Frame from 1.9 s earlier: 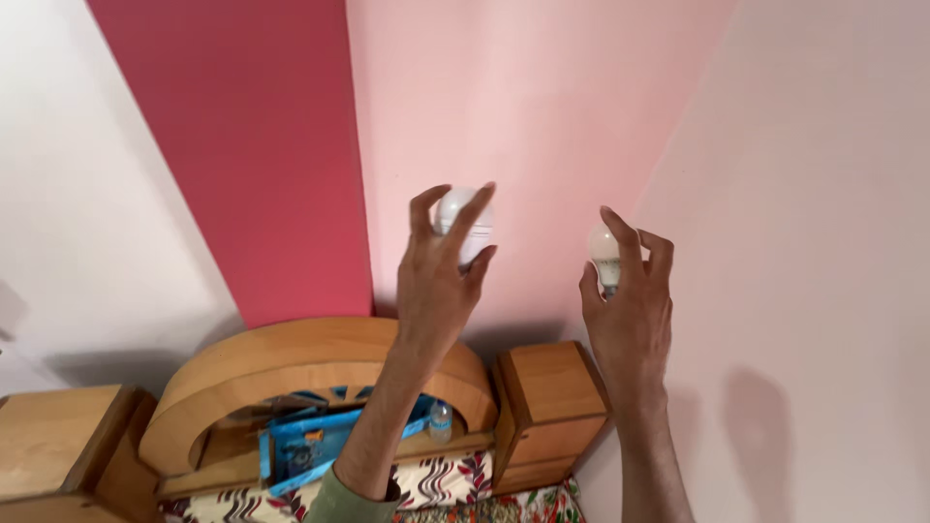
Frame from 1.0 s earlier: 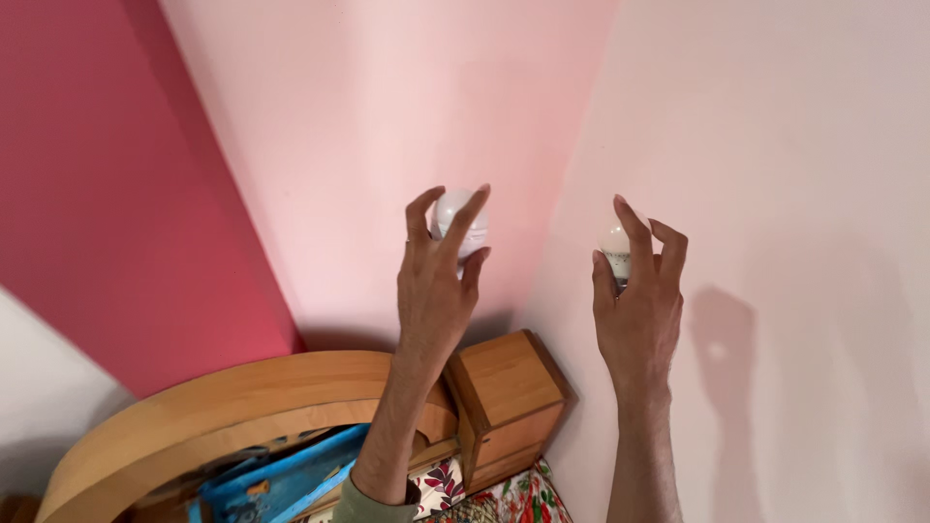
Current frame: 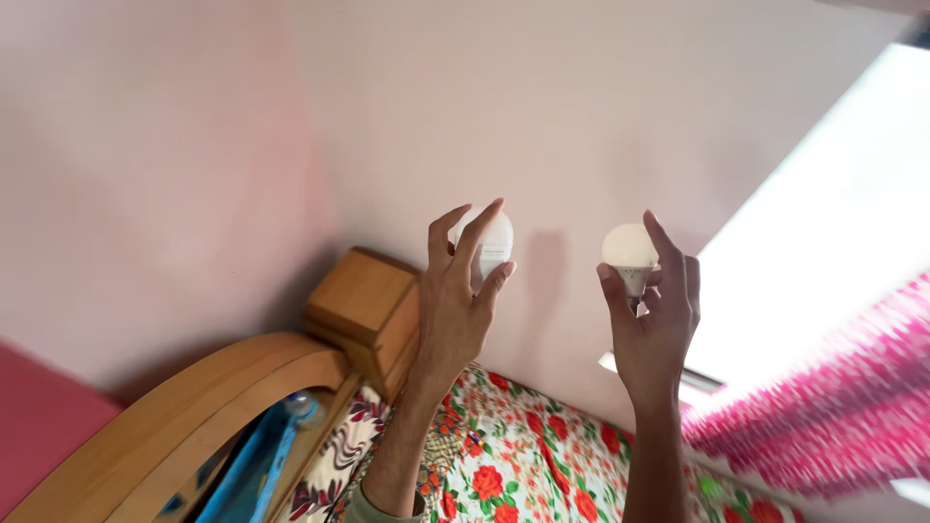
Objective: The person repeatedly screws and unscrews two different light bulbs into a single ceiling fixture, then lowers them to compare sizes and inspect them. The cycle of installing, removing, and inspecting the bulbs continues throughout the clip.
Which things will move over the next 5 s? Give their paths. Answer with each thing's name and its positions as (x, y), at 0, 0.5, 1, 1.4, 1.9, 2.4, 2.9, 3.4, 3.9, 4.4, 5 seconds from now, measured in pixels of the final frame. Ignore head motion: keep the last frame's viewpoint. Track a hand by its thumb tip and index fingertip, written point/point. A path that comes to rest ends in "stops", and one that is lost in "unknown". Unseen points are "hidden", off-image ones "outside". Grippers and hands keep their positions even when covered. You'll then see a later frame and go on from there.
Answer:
large white LED bulb: (487, 250) (792, 338) outside outside outside outside outside outside outside outside outside
small cream LED bulb: (631, 259) outside outside outside outside outside outside outside outside outside outside
left hand: (509, 263)/(496, 206) (817, 345)/(802, 269) outside outside outside outside outside outside outside outside outside
right hand: (603, 265)/(647, 215) outside outside outside outside outside outside outside outside outside outside

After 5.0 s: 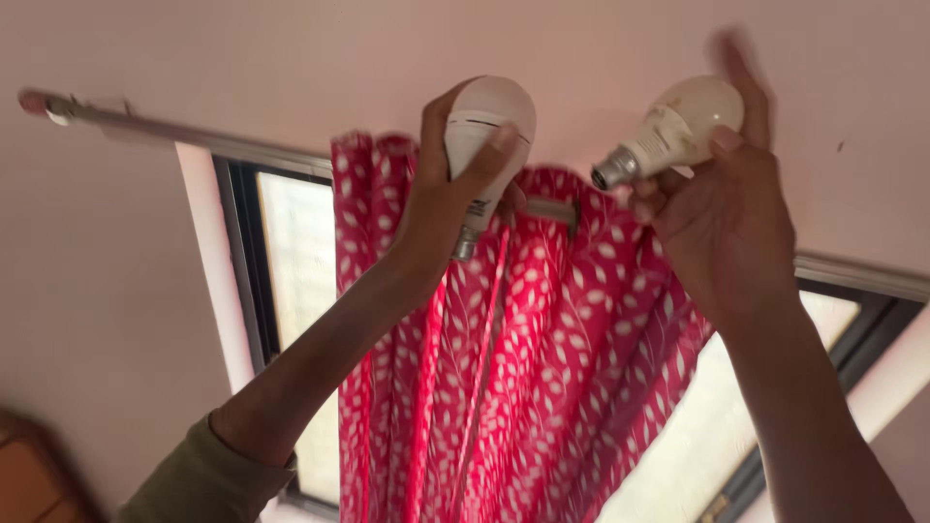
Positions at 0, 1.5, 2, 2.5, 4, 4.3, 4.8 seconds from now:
large white LED bulb: (485, 153) (514, 18) (509, 16) (502, 15) (496, 15) outside (252, 190)
small cream LED bulb: (679, 128) outside outside outside outside outside (415, 209)
left hand: (511, 136)/(477, 88) (524, 66)/outside (522, 64)/outside (517, 61)/outside (511, 58)/outside (424, 35)/outside (274, 214)/(241, 129)
right hand: (725, 147)/(726, 70) outside outside outside outside (529, 6)/outside (400, 211)/(436, 164)

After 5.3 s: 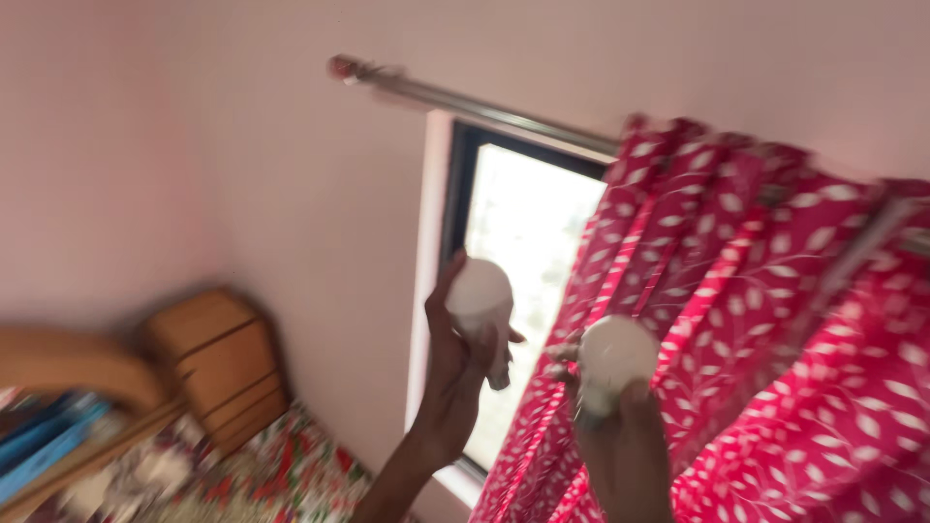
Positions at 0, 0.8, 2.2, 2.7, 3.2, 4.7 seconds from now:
large white LED bulb: (482, 311) outside hidden hidden hidden hidden
small cream LED bulb: (613, 363) outside hidden hidden hidden hidden
left hand: (488, 324)/(456, 260) outside unknown
right hand: (646, 379)/(599, 339) outside unknown

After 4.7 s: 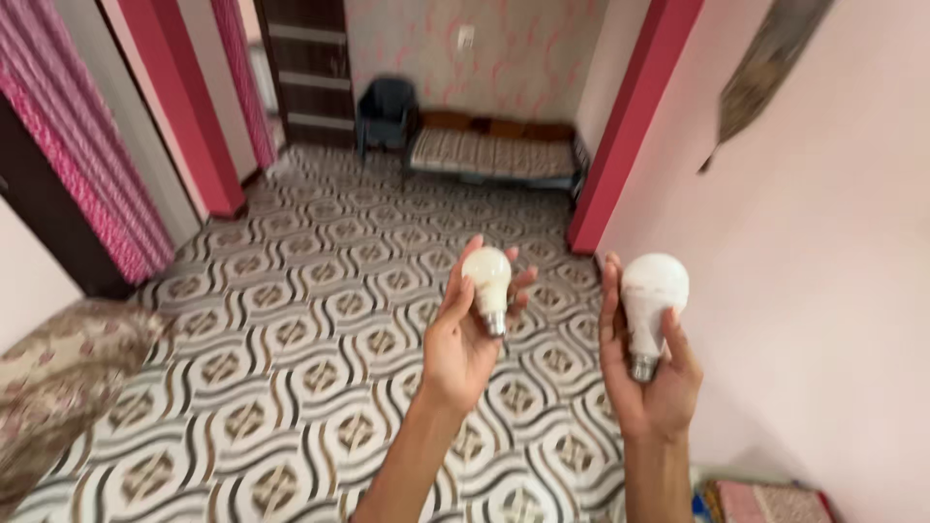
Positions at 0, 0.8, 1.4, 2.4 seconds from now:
large white LED bulb: (651, 305) (562, 199) (550, 134) (547, 82)
small cream LED bulb: (488, 283) (502, 189) (505, 128) (508, 78)
left hand: (460, 278)/(477, 239) (492, 182)/(497, 169) (496, 121)/(501, 113) (502, 73)/(505, 68)
right hand: (673, 301)/(635, 262) (573, 195)/(558, 183) (562, 128)/(545, 123) (552, 78)/(546, 76)

